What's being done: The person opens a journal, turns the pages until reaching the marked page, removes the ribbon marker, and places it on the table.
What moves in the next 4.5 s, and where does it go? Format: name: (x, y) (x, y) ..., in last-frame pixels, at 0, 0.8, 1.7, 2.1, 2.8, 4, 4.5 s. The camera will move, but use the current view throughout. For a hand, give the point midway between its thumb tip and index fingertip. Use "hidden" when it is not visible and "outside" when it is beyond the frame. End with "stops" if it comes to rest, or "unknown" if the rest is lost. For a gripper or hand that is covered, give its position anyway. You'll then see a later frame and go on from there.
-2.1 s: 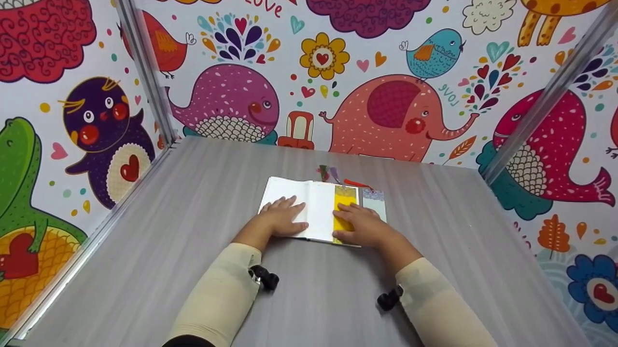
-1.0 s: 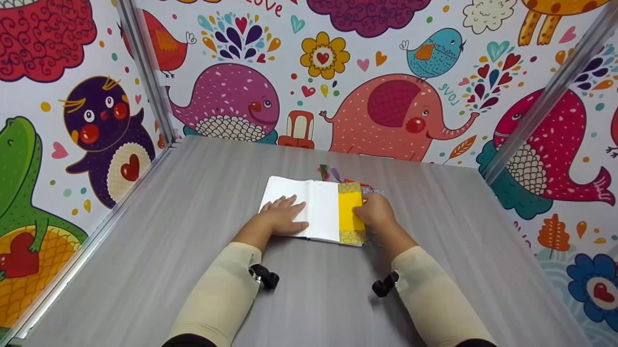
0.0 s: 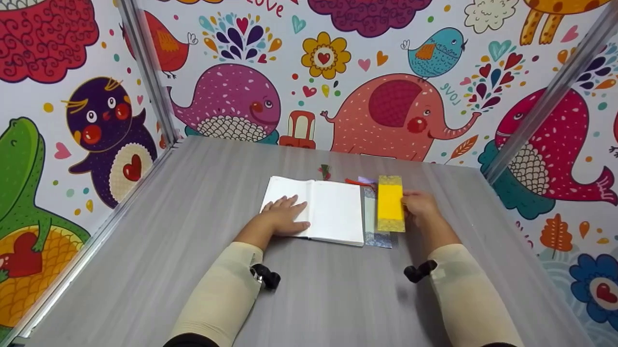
yellow bookmark: (390, 203) (401, 219) stops
right hand: (401, 200) (410, 215) (371, 202) (349, 209) (337, 226) (346, 230) (347, 222)

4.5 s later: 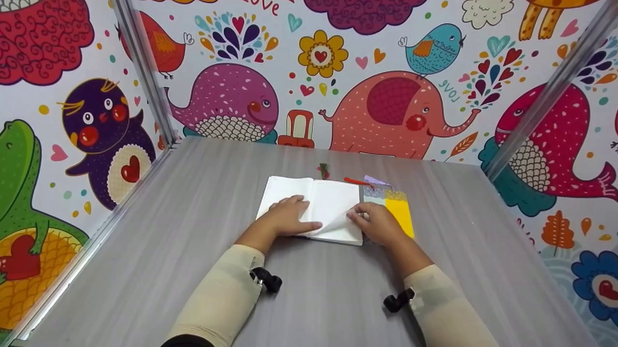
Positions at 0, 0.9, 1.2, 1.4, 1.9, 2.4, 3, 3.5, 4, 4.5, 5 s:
left hand: (314, 217) (316, 219) (317, 209) (316, 205) (317, 204) (314, 203) (311, 210) (312, 217) stops
right hand: (346, 221) (344, 211) (345, 205) (346, 213) unknown

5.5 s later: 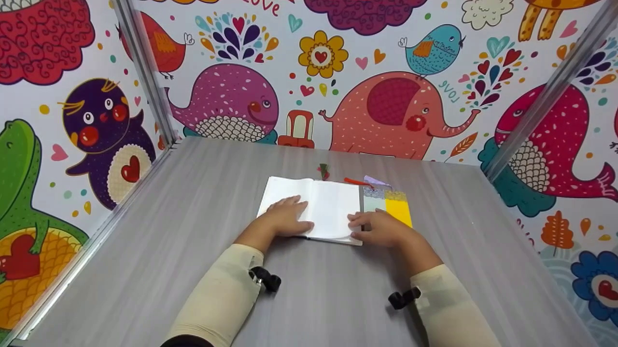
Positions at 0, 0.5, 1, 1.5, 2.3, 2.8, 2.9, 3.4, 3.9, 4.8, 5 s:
left hand: (310, 216) (315, 222) (315, 220) (316, 209) (319, 204) (313, 204) (312, 206) (308, 215) stops
right hand: (348, 234) (350, 226) (349, 218) (348, 210) unknown

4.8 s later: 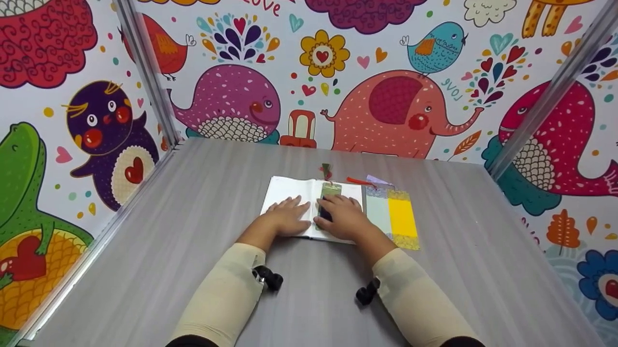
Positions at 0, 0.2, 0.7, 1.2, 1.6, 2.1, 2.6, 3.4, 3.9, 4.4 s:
navy bookmark with green border: (328, 207) (331, 207) (350, 210) (350, 211) (354, 208) (355, 207) (386, 199) (430, 207) (431, 216) (428, 219)
right hand: (315, 214) (318, 217) (335, 221) (349, 204) (358, 205) (367, 203) (396, 198) (443, 207) (442, 215) (437, 217)

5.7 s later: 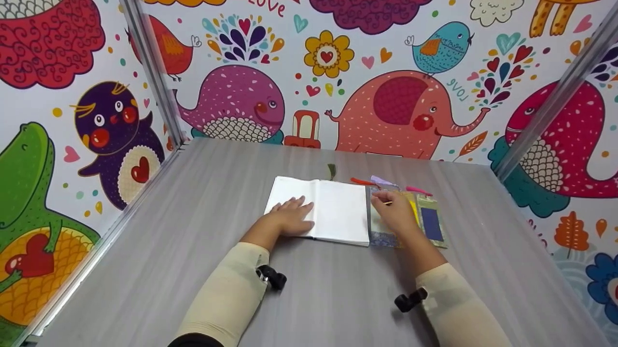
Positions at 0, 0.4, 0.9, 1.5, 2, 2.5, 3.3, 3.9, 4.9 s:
left hand: (313, 216) (313, 217) (313, 216) (312, 217) (315, 215) (323, 219) (326, 215) (326, 206) (320, 205)
right hand: (371, 201) (347, 216) (341, 227) (345, 228) (351, 235) (356, 233) (353, 217) (351, 219) unknown

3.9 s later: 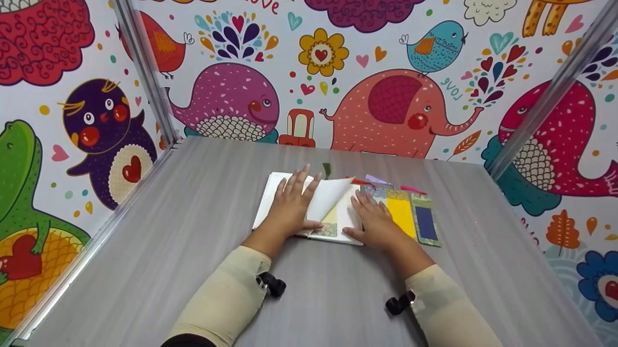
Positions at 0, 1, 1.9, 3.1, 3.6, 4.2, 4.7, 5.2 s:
cream bookmark with green tassel: (329, 220) (329, 220) (329, 220) (329, 220) (329, 220) (329, 220) (325, 209) (340, 211)
left hand: (321, 205) (315, 204) (311, 209) (305, 215) (304, 216) unknown

